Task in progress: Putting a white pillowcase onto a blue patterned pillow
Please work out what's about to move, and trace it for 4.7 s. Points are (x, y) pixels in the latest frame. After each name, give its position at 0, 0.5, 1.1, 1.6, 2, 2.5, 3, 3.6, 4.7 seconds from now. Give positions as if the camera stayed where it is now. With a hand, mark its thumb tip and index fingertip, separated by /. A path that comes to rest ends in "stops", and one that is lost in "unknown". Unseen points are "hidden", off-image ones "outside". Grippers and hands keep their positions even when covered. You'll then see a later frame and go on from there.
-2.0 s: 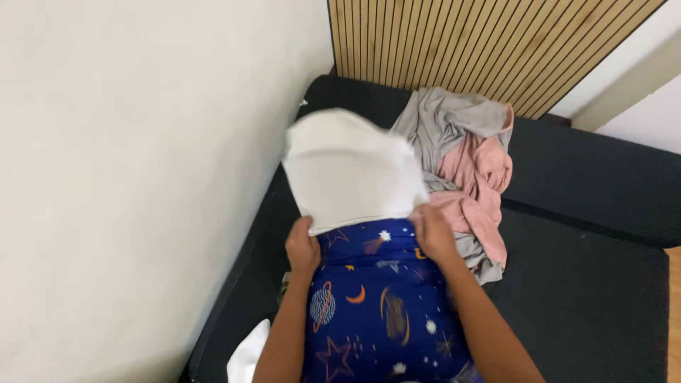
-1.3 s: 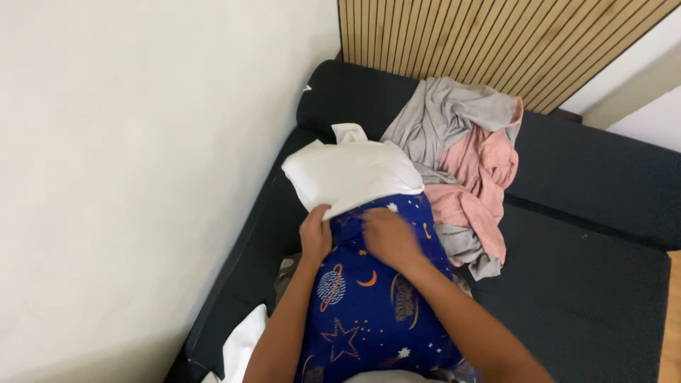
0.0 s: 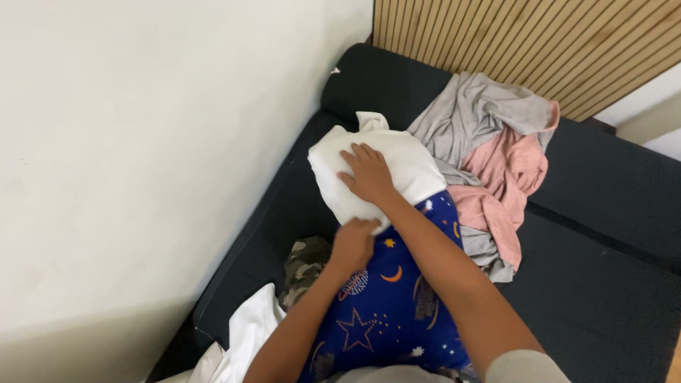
white pillowcase: (375, 173) (386, 169) (365, 159) (373, 133) (391, 147) (382, 143) (396, 136) (395, 136) (389, 139)
blue space-patterned pillow: (388, 287) (386, 279) (381, 263) (387, 262) (390, 279) (382, 269) (385, 270) (390, 273) (391, 266)
left hand: (371, 232)/(379, 227) (328, 182)/(323, 177) (325, 181)/(326, 179) (330, 177)/(335, 177) (305, 173)/(317, 175) (335, 177)/(335, 176) (344, 188)/(345, 191) (390, 177)/(390, 179) (410, 168)/(409, 167)
right hand: (342, 174)/(342, 154) (357, 186)/(360, 187) (421, 169)/(420, 178) (435, 184)/(439, 189) (482, 194)/(469, 202) (435, 194)/(438, 198) (443, 201)/(446, 205) (446, 205)/(445, 211) (445, 166)/(452, 159)

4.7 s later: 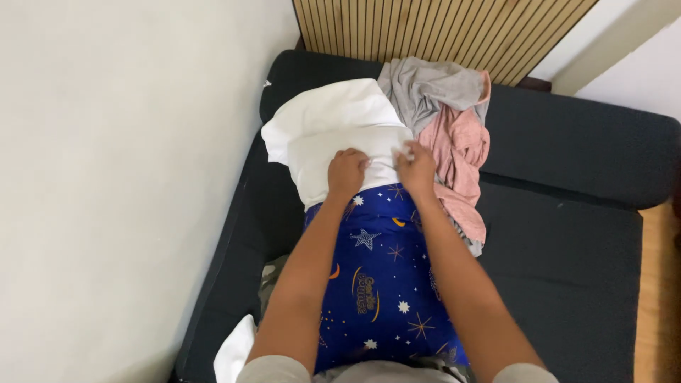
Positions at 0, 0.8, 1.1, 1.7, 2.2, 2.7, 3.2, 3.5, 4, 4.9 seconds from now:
white pillowcase: (338, 138) (333, 153) (328, 171) (340, 180) (344, 184) (335, 180) (339, 181) stops
blue space-patterned pillow: (372, 266) (370, 282) (359, 299) (376, 303) (385, 300) (381, 291) (379, 292) stops
left hand: (367, 162)/(366, 162) (352, 202)/(356, 206) (336, 215)/(337, 215) (363, 208)/(368, 212) (368, 247)/(379, 244) (358, 190)/(357, 189) (374, 167)/(374, 162) (373, 170)/(374, 170) (378, 198)/(370, 181) (366, 233)/(367, 235)
right hand: (400, 153)/(406, 144) (398, 177)/(395, 180) (376, 217)/(374, 221) (408, 181)/(412, 178) (403, 192)/(403, 187) (393, 182)/(393, 184) (398, 190)/(394, 194) (396, 204)/(395, 211) (393, 201)/(392, 199) (395, 204)/(394, 204)

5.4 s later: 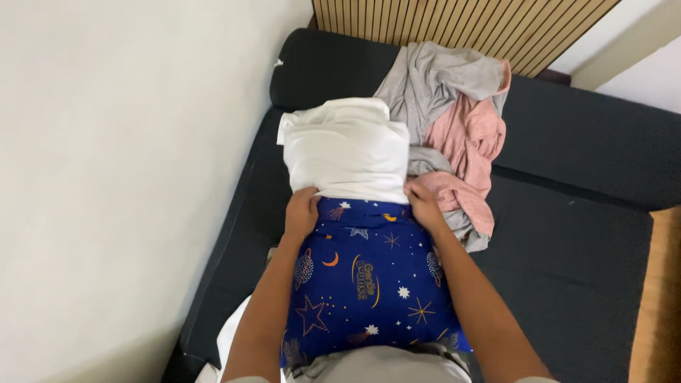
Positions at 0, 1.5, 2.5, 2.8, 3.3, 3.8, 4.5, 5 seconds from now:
white pillowcase: (346, 151) (330, 158) (352, 166) (340, 159) (354, 146) (357, 142) (351, 73) (377, 92)
blue space-patterned pillow: (364, 264) (367, 263) (370, 265) (368, 255) (374, 248) (382, 241) (388, 224) (472, 191)
left hand: (316, 195)/(318, 191) (309, 232)/(312, 236) (313, 195)/(313, 196) (316, 213)/(318, 215) (366, 137)/(360, 124) (375, 138)/(368, 126) outside (304, 65)/(288, 84)
right hand: (405, 190)/(401, 189) (371, 203)/(375, 209) (367, 213)/(370, 214) (382, 158)/(387, 147) (381, 172)/(379, 174) (426, 141)/(436, 142) (481, 62)/(470, 82) (465, 80)/(454, 94)

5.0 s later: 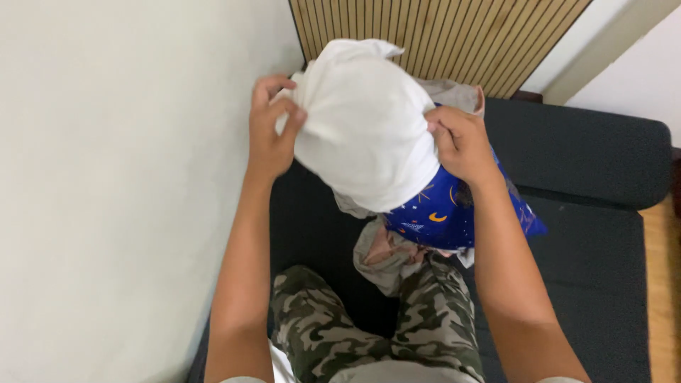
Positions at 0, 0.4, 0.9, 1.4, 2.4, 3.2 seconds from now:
white pillowcase: (364, 128) (348, 163) (381, 214) (386, 221) (363, 221) (353, 225)
blue space-patterned pillow: (447, 207) (508, 188) (517, 211) (523, 232) (506, 228) (501, 236)
left hand: (305, 106)/(292, 121) (284, 149)/(280, 122) (318, 206)/(311, 199) (377, 211)/(380, 205) (382, 218)/(382, 199) (408, 226)/(391, 219)
right hand: (434, 120)/(426, 130) (402, 122)/(399, 131) (433, 186)/(435, 192) (457, 211)/(454, 214) (406, 212)/(406, 210) (415, 238)/(430, 215)

